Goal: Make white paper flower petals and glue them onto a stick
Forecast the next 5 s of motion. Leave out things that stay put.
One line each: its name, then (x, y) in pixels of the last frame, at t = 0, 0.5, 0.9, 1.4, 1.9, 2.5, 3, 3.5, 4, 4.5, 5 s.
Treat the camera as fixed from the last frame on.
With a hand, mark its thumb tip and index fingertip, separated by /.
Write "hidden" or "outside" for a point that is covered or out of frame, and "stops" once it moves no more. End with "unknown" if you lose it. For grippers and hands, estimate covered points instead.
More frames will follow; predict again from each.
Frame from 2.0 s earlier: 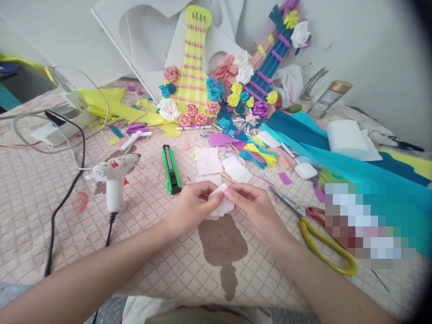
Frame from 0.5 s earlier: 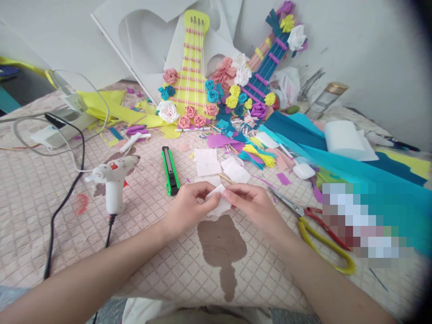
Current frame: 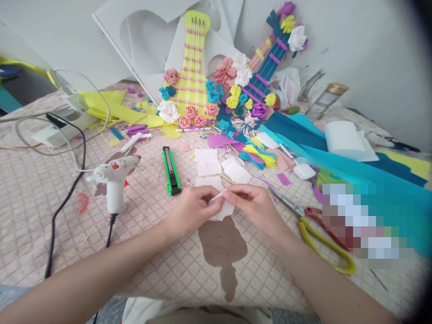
small white paper piece: (221, 204) (224, 206) (229, 198) (233, 193) (233, 194) (231, 195) (231, 195) (230, 197) (226, 198) (220, 205) (223, 211)
left hand: (221, 200)/(220, 208) (224, 195)/(223, 208) (214, 190)/(227, 204) (227, 198)/(232, 210) (227, 198)/(232, 209) (226, 198)/(227, 214) (222, 192)/(227, 208) (221, 194)/(220, 211) (225, 189)/(225, 196) (222, 194)/(220, 200) (229, 200)/(224, 205)
right hand: (223, 194)/(221, 196) (226, 190)/(223, 192) (234, 184)/(232, 186) (239, 179)/(233, 176) (238, 181)/(234, 178) (232, 185)/(229, 190) (234, 184)/(230, 188) (238, 180)/(236, 193) (231, 186)/(229, 191) (234, 183)/(231, 182) (245, 212)/(240, 196)

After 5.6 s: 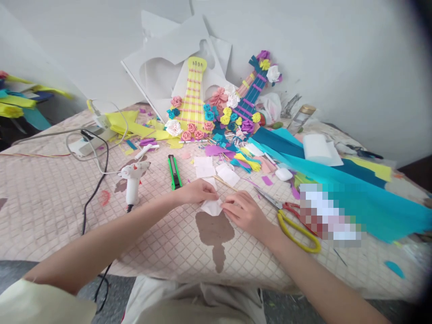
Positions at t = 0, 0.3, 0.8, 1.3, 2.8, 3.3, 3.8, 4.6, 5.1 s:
left hand: (221, 199)/(216, 204) (217, 197)/(216, 198) (206, 214)/(210, 216) (211, 215)/(208, 215) (208, 211)/(209, 215) (208, 211)/(208, 214) (208, 210)/(208, 211) (207, 209)/(208, 211) (206, 211)/(207, 206)
right hand: (228, 207)/(221, 210) (226, 210)/(222, 215) (226, 213)/(223, 216) (225, 212)/(224, 217) (224, 211)/(226, 217) (224, 212)/(226, 217) (222, 216)/(216, 215) (228, 218)/(221, 218) (232, 211)/(224, 206)

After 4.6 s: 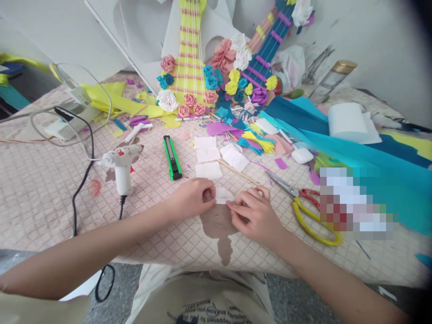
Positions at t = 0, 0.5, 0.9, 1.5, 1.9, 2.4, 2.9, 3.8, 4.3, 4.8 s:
small white paper piece: (223, 195) (222, 195) (221, 196) (219, 196) (219, 198) (218, 199) (229, 182) (218, 193) (216, 196) (217, 197)
left hand: (211, 199)/(212, 201) (209, 201)/(211, 196) (209, 200)/(212, 201) (209, 201)/(216, 190) (210, 200)/(214, 189) (204, 195)/(206, 185) (224, 183)/(224, 188) (224, 186)/(225, 190) (205, 204)/(209, 205) (207, 204)/(212, 206)
right hand: (235, 209)/(227, 209) (240, 202)/(231, 197) (230, 192)/(227, 191) (221, 187)/(217, 188) (216, 196)/(216, 192) (218, 198)/(213, 194) (228, 175)/(225, 173) (233, 194)/(226, 197) (225, 201)/(225, 201) (225, 201)/(226, 206)

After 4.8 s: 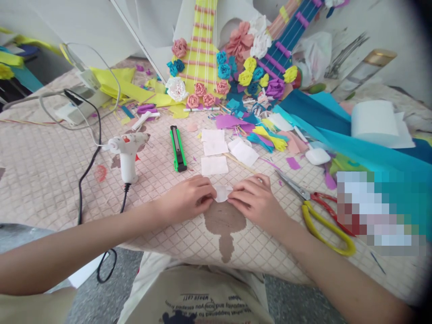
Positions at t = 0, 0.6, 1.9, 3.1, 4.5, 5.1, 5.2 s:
left hand: (211, 199)/(215, 201) (215, 197)/(214, 201) (213, 194)/(212, 197) (213, 194)/(212, 196) (213, 194)/(218, 192) stops
right hand: (230, 198)/(231, 202) (230, 196)/(231, 201) (230, 195)/(233, 201) (234, 199)/(230, 204) (237, 198)/(231, 193) (231, 195)/(227, 198) (231, 195)/(228, 199)

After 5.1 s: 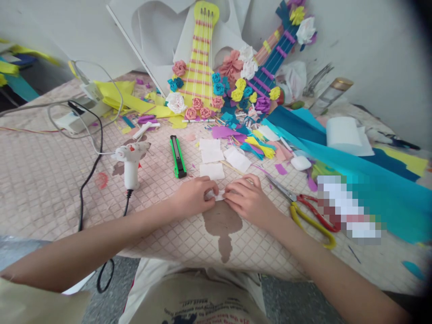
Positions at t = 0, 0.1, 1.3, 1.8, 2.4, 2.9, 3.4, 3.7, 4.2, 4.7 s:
small white paper piece: (219, 196) (218, 196) (218, 193) (218, 193) (217, 191) (222, 170) (222, 166) (222, 172) stops
left hand: (211, 199)/(217, 197) (211, 199)/(217, 197) (211, 193)/(210, 197) (211, 191)/(212, 193) (217, 195)/(218, 192) (225, 174)/(231, 172) (220, 166)/(222, 169) (223, 172)/(224, 173) (224, 176)/(224, 174) (223, 175)/(224, 177)
right hand: (228, 199)/(225, 202) (228, 198)/(225, 202) (227, 193)/(226, 196) (225, 193)/(225, 194) (226, 191)/(222, 191) (229, 172)/(226, 169) (226, 167)/(224, 165) (228, 173)/(225, 172) (228, 175)/(225, 175) (227, 177)/(224, 176)

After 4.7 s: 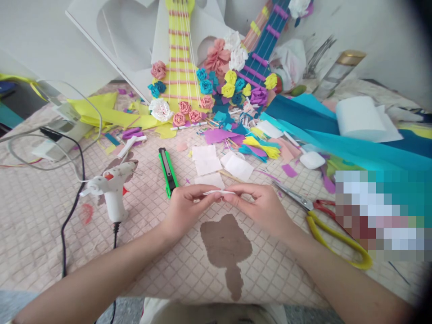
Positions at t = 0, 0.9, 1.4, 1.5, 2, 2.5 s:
small white paper piece: (219, 193) (218, 193) (219, 191) (219, 190) (222, 179) (199, 169)
left hand: (221, 195)/(222, 196) (221, 193)/(223, 197) (216, 186)/(219, 190) (217, 185)/(219, 190) (191, 172)/(186, 175) (171, 182)/(164, 172)
right hand: (226, 197)/(223, 195) (227, 196)/(220, 195) (227, 194)/(223, 193) (228, 192)/(223, 189) (234, 184)/(231, 187) (207, 169)/(210, 172)

